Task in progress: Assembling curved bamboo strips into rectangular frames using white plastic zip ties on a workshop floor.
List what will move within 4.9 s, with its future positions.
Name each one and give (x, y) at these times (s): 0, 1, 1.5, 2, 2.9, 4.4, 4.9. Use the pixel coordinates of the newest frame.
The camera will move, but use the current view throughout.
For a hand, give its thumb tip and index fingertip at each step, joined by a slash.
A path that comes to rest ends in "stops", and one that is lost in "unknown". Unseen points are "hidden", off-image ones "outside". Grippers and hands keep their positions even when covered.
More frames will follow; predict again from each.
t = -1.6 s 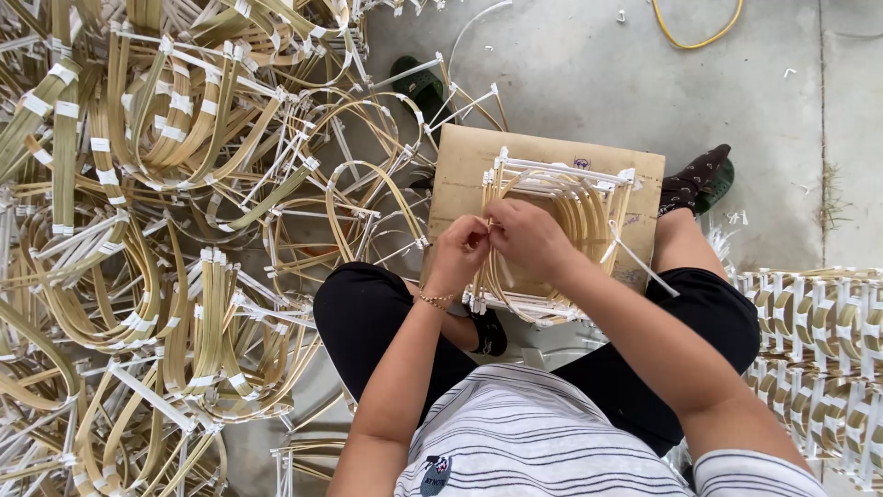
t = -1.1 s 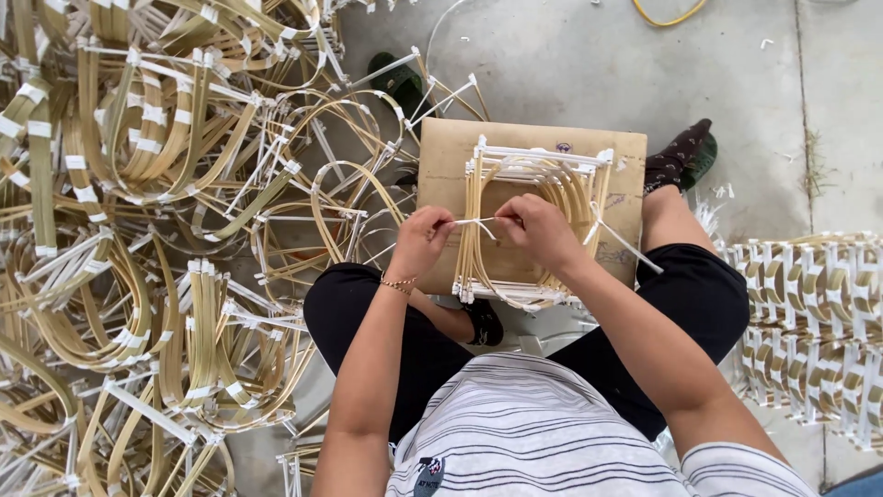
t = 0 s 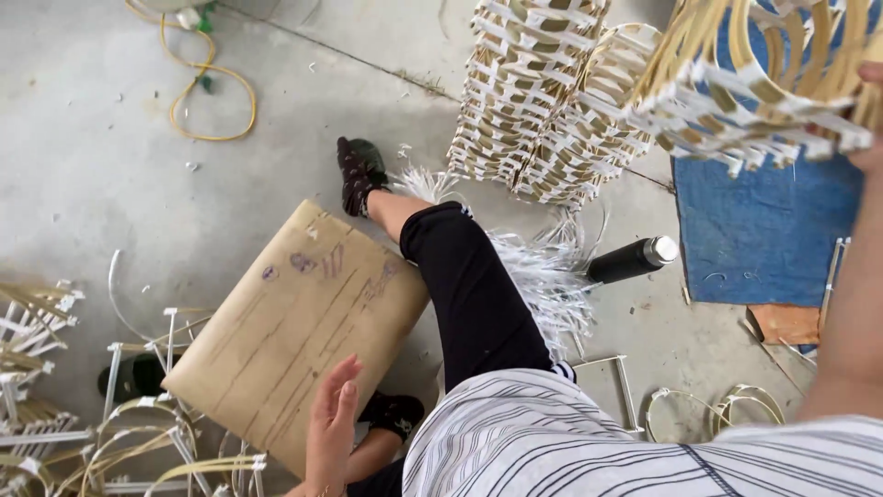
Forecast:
tied bundle of bamboo frames: (759, 76) hidden hidden (686, 167) (329, 297) (765, 76) hidden
left hand: (349, 383)/(353, 359) (320, 425)/(320, 413) (318, 424)/(318, 414) (329, 334)/(343, 306) (361, 385)/(337, 389) (329, 424)/(338, 419) (364, 415)/(371, 411)

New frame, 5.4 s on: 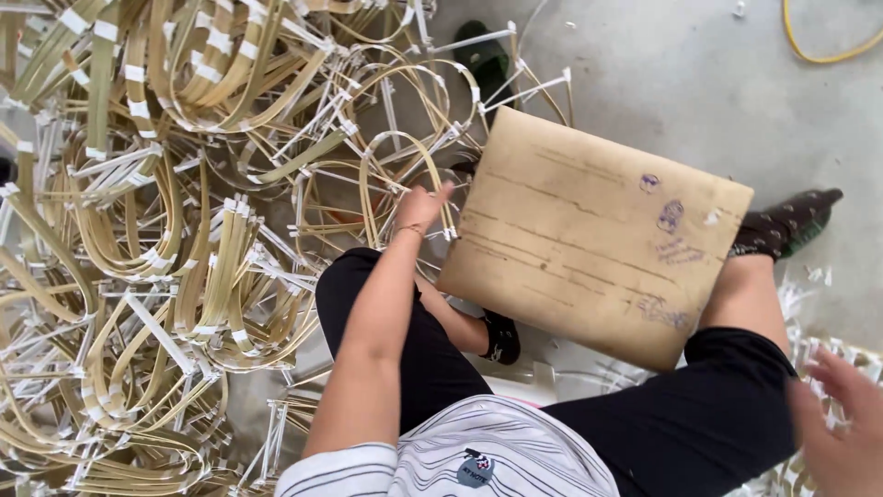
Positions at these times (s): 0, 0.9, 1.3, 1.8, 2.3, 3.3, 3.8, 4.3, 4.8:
U-shaped bamboo frame with white crossbar: (404, 186) (539, 241) (567, 254) (569, 266) (565, 257) stops
U-shaped bamboo frame with white crossbar: (223, 269) (223, 269) (223, 269) (223, 269) (195, 254) (493, 234) (525, 268) (562, 258) (577, 272)
U-shaped bamboo frame with white crossbar: hidden hidden hidden hidden (194, 252) (479, 225) (507, 251) (530, 241) (530, 246)
left hand: (448, 189)/(429, 198) (463, 252)/(478, 265) (500, 261)/(504, 268) (517, 256)/(521, 256) (214, 288)/(205, 292) (477, 272)/(493, 275) (504, 305)/(513, 302) (523, 321)/(527, 307) (492, 278)/(507, 268)
right hand: (795, 387)/(821, 367) (587, 306)/(598, 275) (642, 290)/(616, 277) (629, 228)/(627, 218) (635, 255)/(638, 234) (541, 268)/(552, 232) (513, 284)/(511, 276) (547, 312)/(549, 300) (547, 328)/(556, 320)

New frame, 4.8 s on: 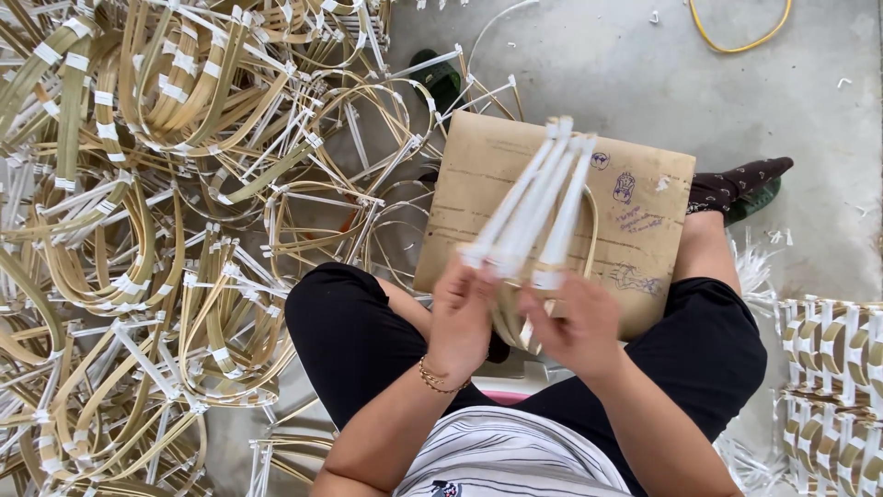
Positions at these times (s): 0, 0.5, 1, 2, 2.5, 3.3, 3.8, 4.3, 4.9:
U-shaped bamboo frame with white crossbar: (555, 235) (537, 219) (677, 232) (538, 224) (546, 250) (558, 235) stops
U-shaped bamboo frame with white crossbar: (508, 221) (500, 213) (321, 180) hidden hidden hidden hidden hidden hidden
U-shaped bamboo frame with white crossbar: hidden hidden hidden hidden hidden hidden (340, 173) (411, 131) (564, 229)
left hand: (475, 258)/(489, 246) (504, 270)/(510, 261) (334, 185)/(301, 176) (505, 244)/(510, 249) (486, 217)/(491, 212) (511, 204)/(502, 188) (393, 218)/(387, 213) (404, 198)/(398, 175) (502, 234)/(481, 208)
right hand: (535, 298)/(543, 290) (508, 294)/(513, 265) (780, 234)/(744, 253) (578, 342)/(579, 320) (610, 305)/(583, 301) (579, 286)/(603, 263) (606, 301)/(628, 277) (579, 300)/(610, 255) (608, 295)/(613, 268)

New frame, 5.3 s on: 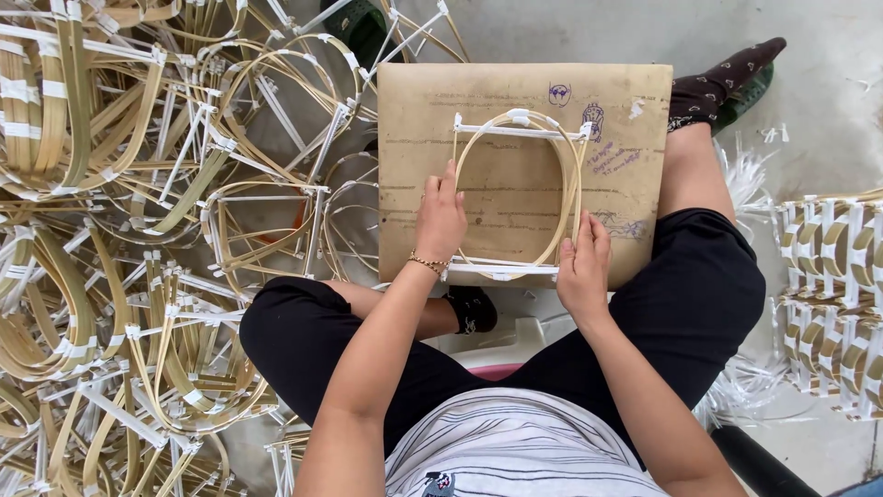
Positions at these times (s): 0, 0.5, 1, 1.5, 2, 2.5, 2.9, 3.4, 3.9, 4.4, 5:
U-shaped bamboo frame with white crossbar: (513, 200) (490, 215) (490, 215) (490, 215) (490, 215) hidden hidden hidden hidden hidden hidden
U-shaped bamboo frame with white crossbar: hidden hidden (268, 238) (171, 255) (105, 365) (458, 247) (518, 195) (513, 189) (512, 190) (512, 190) hidden
U-shaped bamboo frame with white crossbar: hidden hidden hidden (257, 231) (257, 231) (257, 231) (257, 231) (257, 231) (247, 237) (181, 201) (514, 190)
left hand: (459, 196)/(450, 161) (387, 180)/(364, 161) (306, 214)/(309, 214) (220, 211)/(183, 196) (123, 322)/(90, 308) (442, 211)/(392, 147) (451, 186)/(440, 156) (453, 188)/(441, 156) (288, 207)/(273, 212) (152, 256)/(142, 245) (456, 202)/(406, 143)
right hand: (566, 242)/(585, 212) (588, 243)/(610, 210) (593, 255)/(610, 221) (542, 258)/(536, 227) (545, 278)/(535, 244) (532, 258)/(534, 209) (559, 231)/(589, 190) (557, 224)/(581, 184) (599, 235)/(627, 200) (511, 258)/(520, 197) (586, 239)/(601, 202)

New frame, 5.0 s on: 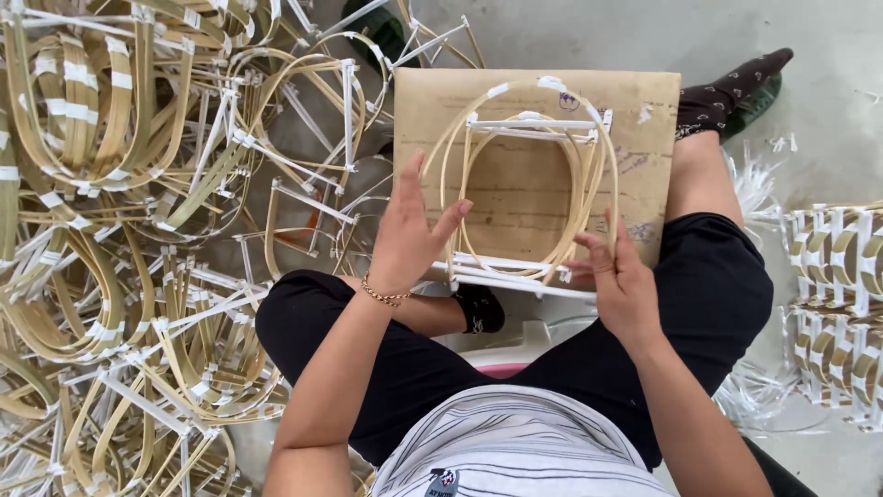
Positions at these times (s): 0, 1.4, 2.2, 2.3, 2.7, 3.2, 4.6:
U-shaped bamboo frame with white crossbar: (524, 193) (521, 215) hidden hidden hidden hidden hidden
U-shaped bamboo frame with white crossbar: (297, 124) (287, 112) (523, 201) (522, 191) (525, 185) (534, 178) (534, 178)
left hand: (467, 205)/(418, 148) (296, 140)/(297, 139) (460, 168)/(442, 128) (458, 157)/(444, 120) (464, 149)/(445, 115) (444, 138)/(417, 113) (544, 337)/(540, 323)
right hand: (596, 244)/(611, 208) (623, 259)/(631, 227) (576, 234)/(602, 191) (573, 226)/(594, 184) (578, 216)/(599, 174) (597, 205)/(623, 171) (621, 263)/(601, 242)

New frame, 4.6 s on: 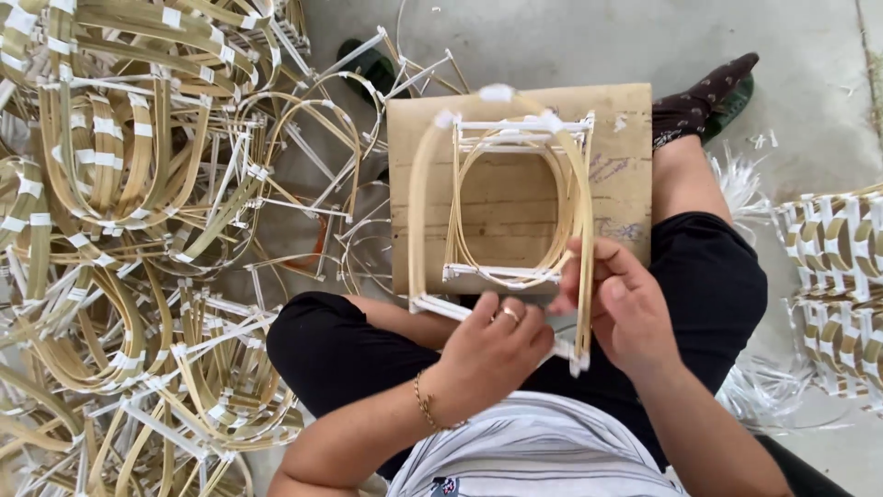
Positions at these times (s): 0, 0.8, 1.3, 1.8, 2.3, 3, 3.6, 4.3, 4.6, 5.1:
U-shaped bamboo frame with white crossbar: (499, 228) (516, 198) (493, 200) (493, 200) (493, 200) (493, 200) (493, 200) hidden hidden hidden
U-shaped bamboo frame with white crossbar: hidden hidden (151, 469) (144, 441) (297, 337) (374, 366) (395, 353) (497, 257) (498, 274) (504, 250)
U-shaped bamboo frame with white crossbar: hidden hidden hidden hidden (297, 323) (374, 351) (220, 285) hidden hidden hidden
left hand: (534, 345)/(529, 331) (458, 221)/(443, 187) (351, 231)/(312, 210) (152, 371)/(121, 368) (245, 316)/(185, 301) (295, 350)/(308, 347) (150, 298)/(89, 304) (401, 237)/(401, 215) (396, 244)/(389, 207) (428, 236)/(413, 205)
right hand: (599, 266)/(580, 247) (574, 218)/(594, 180) (613, 202)/(630, 163) (584, 205)/(586, 177) (380, 287)/(381, 249) (470, 308)/(457, 245) (436, 279)/(414, 262) (605, 212)/(579, 215) (636, 228)/(592, 249) (634, 183)/(576, 185)

